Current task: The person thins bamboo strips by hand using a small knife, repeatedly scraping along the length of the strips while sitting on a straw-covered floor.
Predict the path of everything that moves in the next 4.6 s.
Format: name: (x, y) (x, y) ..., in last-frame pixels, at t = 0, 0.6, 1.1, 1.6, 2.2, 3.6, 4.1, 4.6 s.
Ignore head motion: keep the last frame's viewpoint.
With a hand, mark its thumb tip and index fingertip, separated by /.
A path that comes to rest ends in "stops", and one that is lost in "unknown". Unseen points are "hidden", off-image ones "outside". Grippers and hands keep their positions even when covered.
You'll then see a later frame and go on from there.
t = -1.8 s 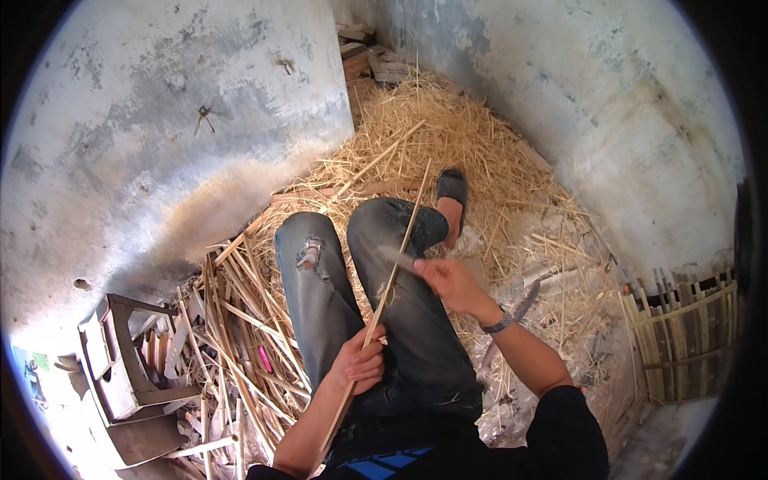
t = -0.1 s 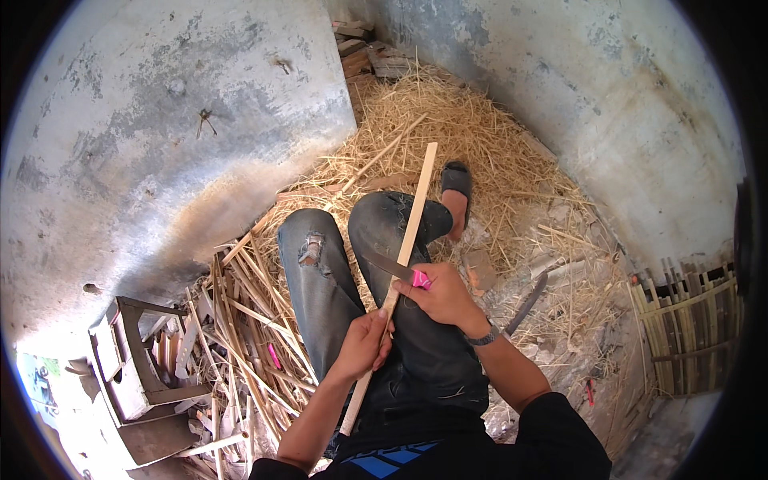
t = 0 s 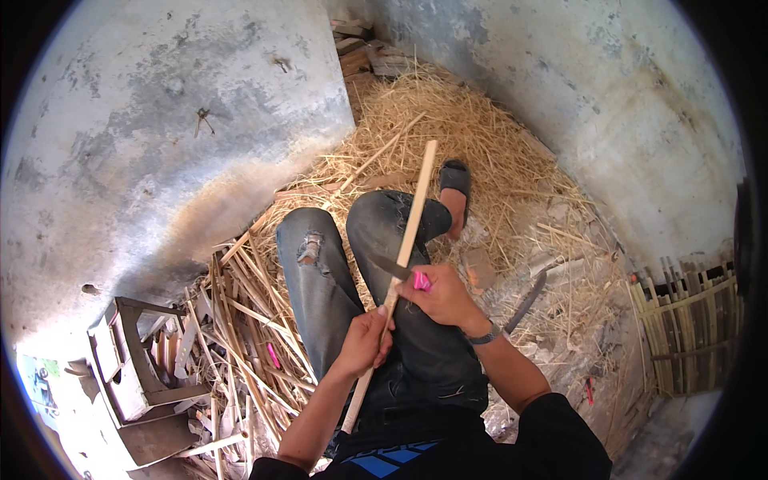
long flat bamboo strip: (395, 284) (393, 271) (391, 275) (382, 305) (387, 295) (383, 292) (373, 314) (377, 309)
small knife with pink handle: (406, 274) (417, 264) (427, 306) (416, 198) (402, 245) (393, 286) (407, 195) (407, 253)
left hand: (380, 306)/(391, 327) (382, 300)/(389, 321) (376, 298)/(387, 319) (366, 344)/(372, 362) (376, 321)/(382, 340) (369, 309)/(370, 330) (353, 347)/(347, 377) (362, 329)/(360, 360)
right hand: (397, 292)/(404, 292) (406, 279)/(418, 278) (407, 316)/(420, 317) (419, 201)/(435, 216) (409, 243)/(421, 259) (400, 283)/(421, 296) (411, 197)/(430, 215) (396, 249)/(414, 263)

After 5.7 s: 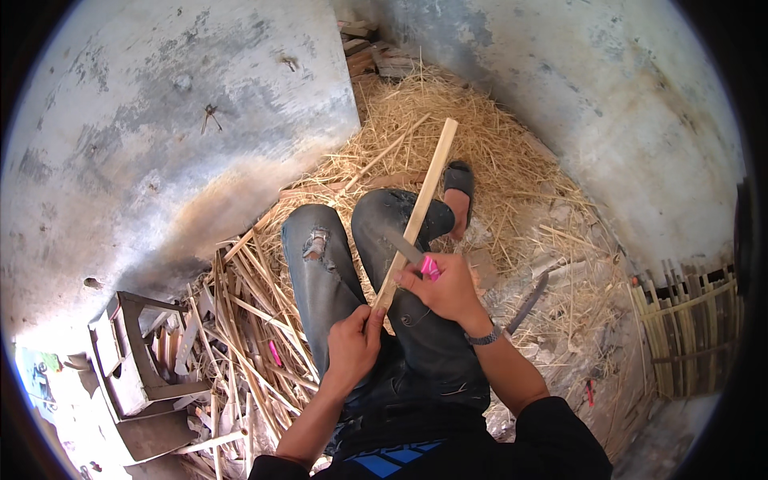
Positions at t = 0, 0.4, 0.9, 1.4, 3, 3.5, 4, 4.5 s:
long flat bamboo strip: (398, 262) (382, 257) (390, 296) (385, 304) (387, 293) (398, 275) (397, 271) (393, 267)
small knife with pink handle: (416, 257) (402, 285) (441, 206) (417, 213) (413, 221) (428, 251) (409, 260) (475, 271)
left hand: (380, 309)/(374, 326) (369, 302)/(362, 315) (376, 335)/(375, 333) (371, 346)/(370, 339) (382, 326)/(375, 306) (399, 306)/(385, 286) (395, 303)/(386, 280) (385, 296)/(390, 286)
right hand: (402, 272)/(410, 274) (399, 297)/(409, 296) (452, 209)/(457, 225) (427, 215)/(438, 234) (421, 225)/(431, 243) (429, 257)/(432, 281) (407, 272)/(423, 276) (444, 283)/(448, 279)

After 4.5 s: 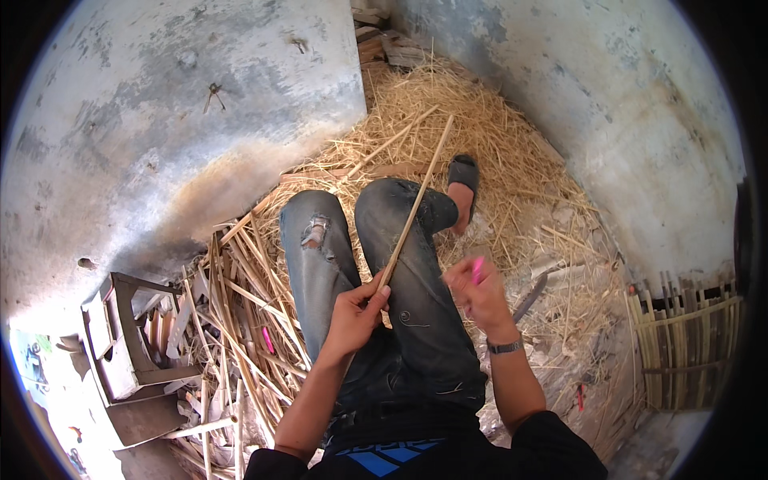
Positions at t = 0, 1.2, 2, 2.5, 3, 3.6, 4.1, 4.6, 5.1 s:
long flat bamboo strip: (394, 259) (384, 267) (395, 272) (402, 261) (393, 274) (387, 316) (381, 282) (393, 278) (396, 278)
small knife with pink handle: (478, 269) (491, 251) (451, 224) (413, 255) (405, 260) (476, 200) (425, 240) (416, 250) (447, 205)
left hand: (384, 289)/(389, 278) (379, 315)/(386, 300) (369, 303)/(374, 310) (398, 281)/(401, 286) (387, 297)/(395, 300) (363, 351)/(371, 353) (365, 312)/(381, 324) (378, 299)/(392, 314) (381, 316)/(390, 327)
right hand: (446, 279)/(450, 275) (460, 228)/(483, 248) (463, 231)/(454, 243) (417, 264)/(433, 277) (405, 267)/(429, 277) (467, 211)/(476, 224) (426, 244)/(437, 258) (414, 252)/(431, 263) (425, 220)/(422, 227)

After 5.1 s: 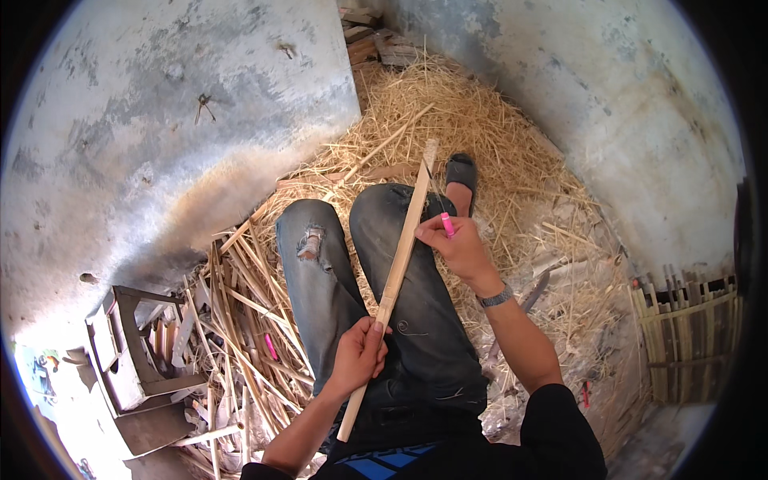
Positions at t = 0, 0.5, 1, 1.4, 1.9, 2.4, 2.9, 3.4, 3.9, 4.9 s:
long flat bamboo strip: (392, 286) (390, 287) (394, 287) (386, 286) (390, 282) (384, 282) (381, 283) (386, 285) (377, 292) (380, 299)
small knife with pink handle: (442, 210) (446, 245) (431, 275) (420, 295) (434, 296) (432, 276) (429, 283) (410, 259) (403, 251) (404, 256)
left hand: (378, 325)/(388, 335) (377, 321)/(388, 331) (384, 319)/(391, 326) (384, 319)/(393, 316) (388, 310)/(397, 309) (385, 310)/(393, 313) (380, 310)/(389, 314) (387, 309)/(397, 312) (377, 318)/(388, 318) (363, 338)/(378, 344)
right hand: (419, 226)/(417, 233) (441, 295)/(443, 298) (508, 275)/(501, 285) (421, 305)/(441, 312) (433, 306)/(456, 312) (430, 290)/(456, 291) (427, 294)/(451, 296) (410, 269)/(434, 277) (404, 257)/(426, 260) (407, 261)/(430, 269)

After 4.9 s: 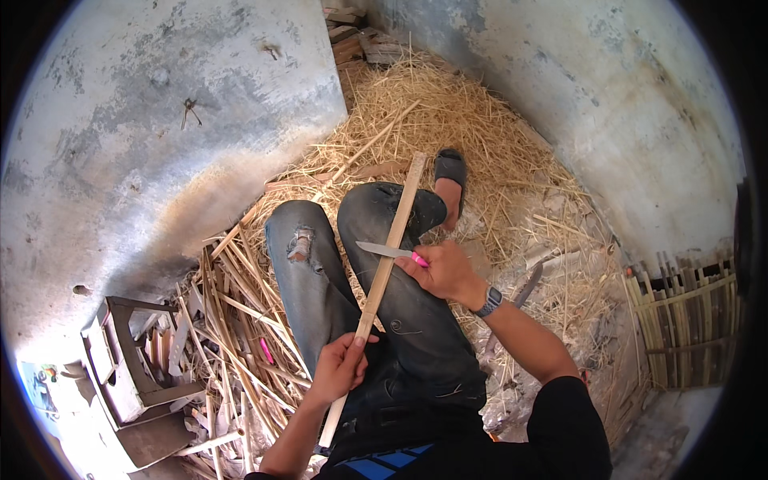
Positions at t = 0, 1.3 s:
long flat bamboo strip: (374, 298) (357, 315)
small knife with pink handle: (397, 253) (396, 228)
left hand: (359, 338)/(375, 343) (345, 366)/(352, 371)
right hand: (400, 258)/(423, 266) (396, 238)/(420, 246)

